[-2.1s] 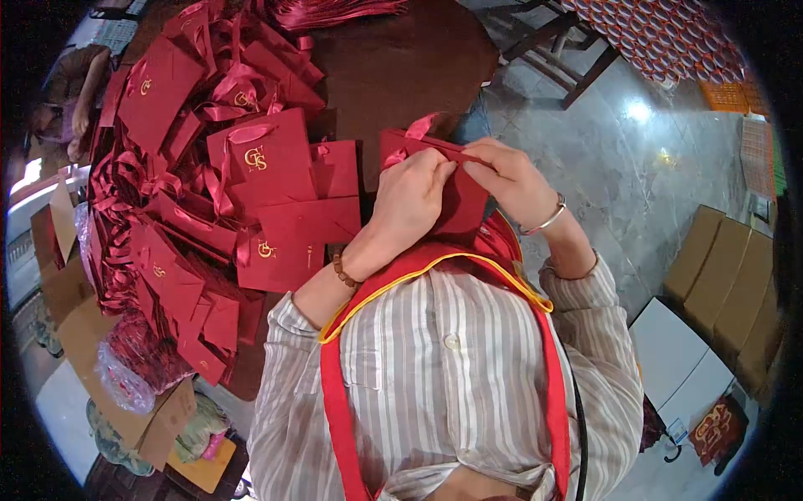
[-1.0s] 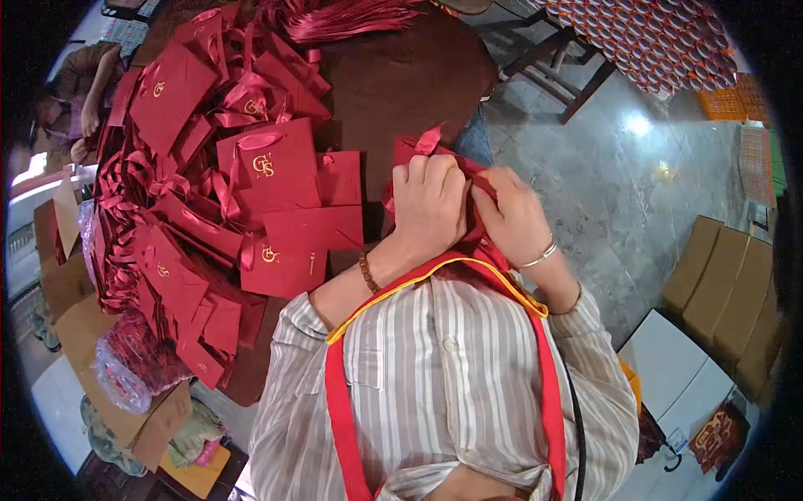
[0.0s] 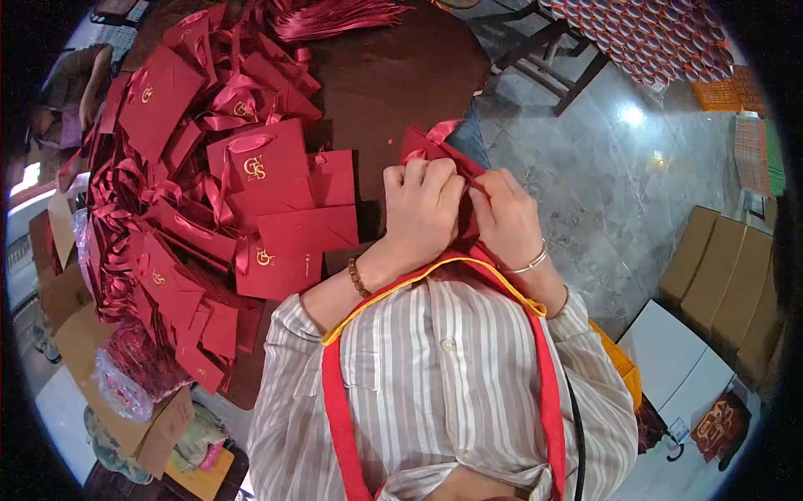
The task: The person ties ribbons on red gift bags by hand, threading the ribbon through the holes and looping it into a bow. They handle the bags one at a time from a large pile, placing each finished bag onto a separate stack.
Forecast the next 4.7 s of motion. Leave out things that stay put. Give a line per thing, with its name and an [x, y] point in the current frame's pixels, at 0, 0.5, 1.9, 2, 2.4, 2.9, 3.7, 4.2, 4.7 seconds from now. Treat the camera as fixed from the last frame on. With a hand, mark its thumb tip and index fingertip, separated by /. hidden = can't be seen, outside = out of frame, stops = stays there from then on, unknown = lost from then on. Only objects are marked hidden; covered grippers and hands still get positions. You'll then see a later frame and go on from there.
red gift bag with gold logo: [454, 188] [447, 205] [411, 199] [416, 200] [413, 196] [419, 205] [433, 225] [435, 210] [416, 192]
red satin ribbon: [424, 148] [405, 142] [466, 139] [424, 186] [417, 157] [438, 155] [476, 240] hidden hidden
left hand: [456, 196]/[457, 181] [450, 184]/[442, 175] [455, 90]/[462, 75] [408, 106]/[406, 88] [399, 95]/[407, 83] [421, 180]/[435, 138] [420, 275]/[388, 241] [421, 252]/[416, 229] [404, 155]/[412, 159]
right hand: [477, 191]/[480, 185] [468, 195]/[466, 181] [456, 190]/[455, 179] [460, 193]/[461, 179] [454, 201]/[458, 182] [453, 196]/[453, 176] [457, 257]/[430, 203] [483, 249]/[457, 212] [478, 165]/[449, 146]

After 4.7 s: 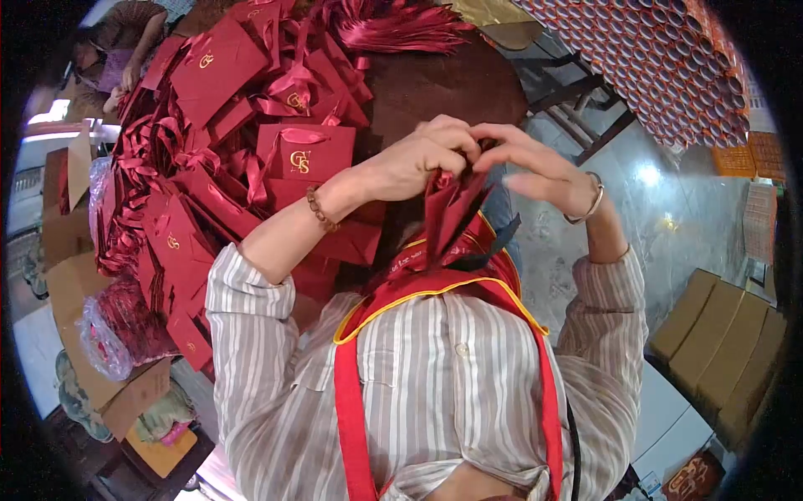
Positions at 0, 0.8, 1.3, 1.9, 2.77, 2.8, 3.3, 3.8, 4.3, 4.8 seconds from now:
red gift bag with gold logo: [452, 210] [472, 231] [452, 222] [472, 215] [469, 215] [470, 214] [471, 219] stops
red satin ribbon: hidden hidden hidden hidden [356, 13] [357, 16] [381, 120] [383, 123] stops
left hand: [446, 175]/[452, 181] [454, 178]/[461, 173] [383, 128]/[385, 123] [440, 41]/[434, 32] outside [323, 4]/outside [435, 182]/[440, 181] [431, 172]/[435, 177] [444, 190]/[442, 187] [453, 172]/[452, 171]
right hand: [510, 196]/[489, 175] [478, 197]/[481, 187] [444, 189]/[454, 183] [468, 186]/[474, 182] [464, 183]/[471, 182] [465, 183]/[472, 183] [472, 189]/[472, 191] [475, 190]/[468, 190] stops

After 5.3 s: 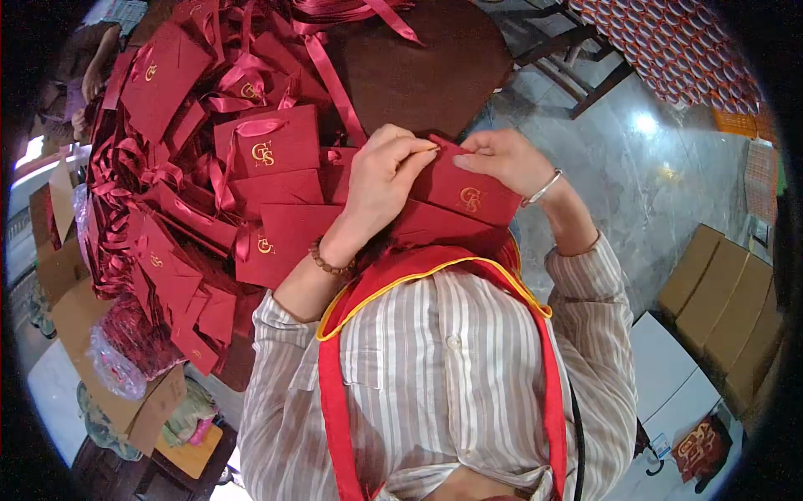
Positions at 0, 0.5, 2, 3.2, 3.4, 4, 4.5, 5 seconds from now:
red gift bag with gold logo: [457, 198] [461, 201] [464, 201] [470, 199] [475, 206] [467, 212] [468, 215] [464, 209]
red satin ribbon: [344, 106] [349, 116] [356, 125] [346, 112] [359, 111] [339, 108] [337, 97] [436, 177]
left hand: [428, 157]/[427, 148] [434, 166]/[429, 162] [445, 174]/[448, 170] [446, 183]/[463, 157] [447, 180]/[467, 159] [443, 171]/[445, 158] [440, 169]/[430, 169] [433, 167]/[422, 170]
right hand: [458, 162]/[458, 164] [467, 169]/[453, 165] [465, 168]/[450, 163] [468, 167]/[452, 156] [484, 165]/[466, 158] [463, 174]/[454, 168] [466, 173]/[457, 167] [498, 161]/[493, 153]

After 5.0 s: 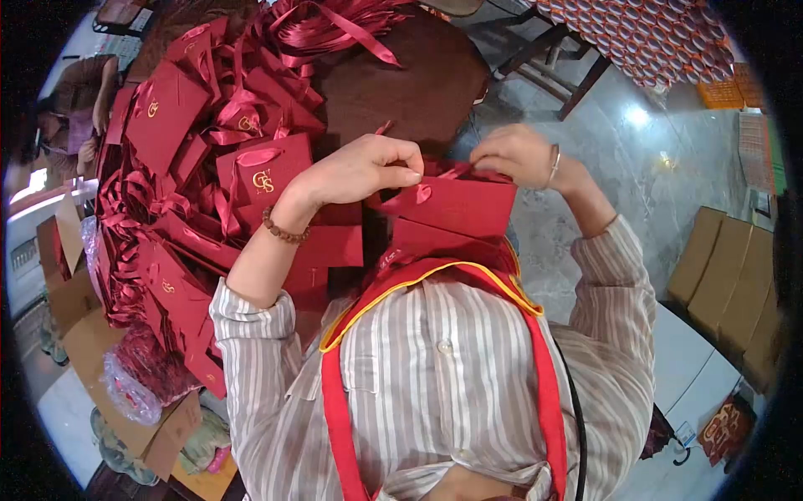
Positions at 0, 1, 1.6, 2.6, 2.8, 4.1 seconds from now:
red satin ribbon: [424, 190] [405, 184] [371, 143] [426, 169] [447, 167] [397, 197]
left hand: [416, 180]/[407, 183] [404, 201]/[412, 154] [321, 161]/[346, 130] [429, 170]/[433, 168] [455, 189]/[453, 184] [463, 199]/[461, 193]
right hand: [481, 168]/[476, 161] [495, 198]/[497, 193] [496, 195]/[490, 183] [478, 185]/[482, 185] [487, 185]/[485, 182] [478, 196]/[478, 190]

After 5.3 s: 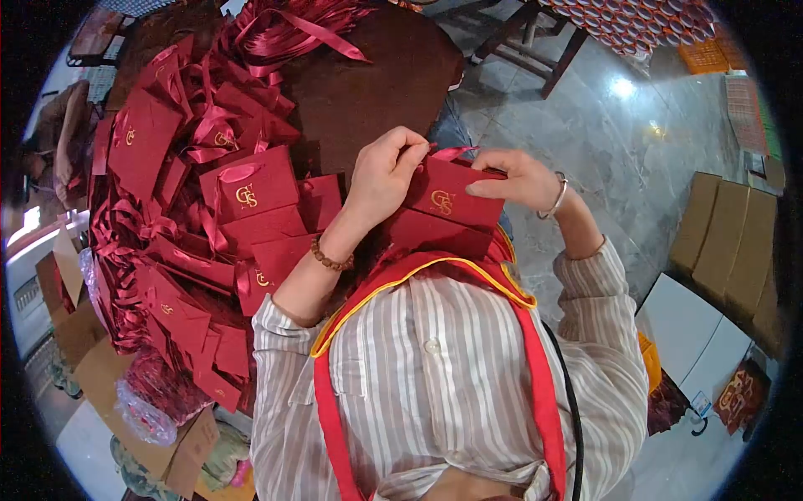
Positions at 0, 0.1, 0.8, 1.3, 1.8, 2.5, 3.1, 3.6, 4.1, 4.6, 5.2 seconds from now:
red satin ribbon: [433, 155] [433, 155] [416, 162] [381, 185] [381, 184] [385, 178] [383, 177] [385, 173] [373, 168] [367, 173] [379, 170]
left hand: [422, 148]/[420, 150] [418, 147]/[417, 149] [404, 148]/[403, 143] [447, 186]/[445, 180] [454, 181]/[446, 183] [458, 181]/[449, 183] [454, 182]/[446, 183] [462, 180]/[454, 177] [435, 173]/[430, 171] [437, 184]/[431, 177] [449, 192]/[447, 191]
right hand: [472, 189]/[472, 184] [472, 187]/[476, 183] [471, 180]/[472, 177] [472, 182]/[467, 175] [475, 188]/[467, 178] [479, 187]/[471, 177] [478, 186]/[469, 176] [478, 189]/[475, 180] [460, 180]/[460, 174] [456, 178]/[450, 173] [470, 192]/[467, 181]

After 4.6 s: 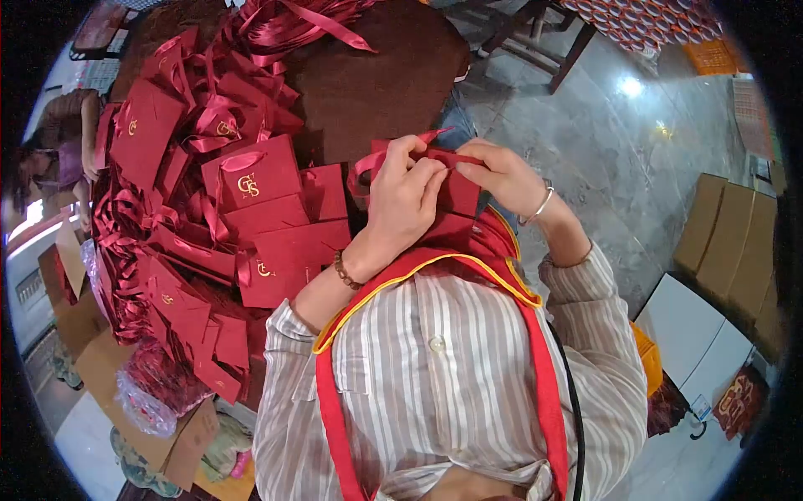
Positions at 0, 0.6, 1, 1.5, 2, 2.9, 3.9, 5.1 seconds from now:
red satin ribbon: [370, 163] [383, 160] [420, 146] [378, 167] [381, 165] [377, 167] stops
left hand: [441, 174]/[436, 168] [453, 183]/[452, 182] [424, 163]/[425, 166] [449, 180]/[443, 174] [451, 186]/[446, 179] [446, 176]/[439, 174] [452, 182]/[445, 174] [446, 184]/[443, 177]
right hand: [461, 169]/[456, 164] [475, 184]/[472, 173] [467, 180]/[466, 173] [469, 173]/[464, 174] [467, 173]/[467, 180] [466, 175]/[456, 170] [473, 181]/[463, 169] [469, 188]/[467, 174]

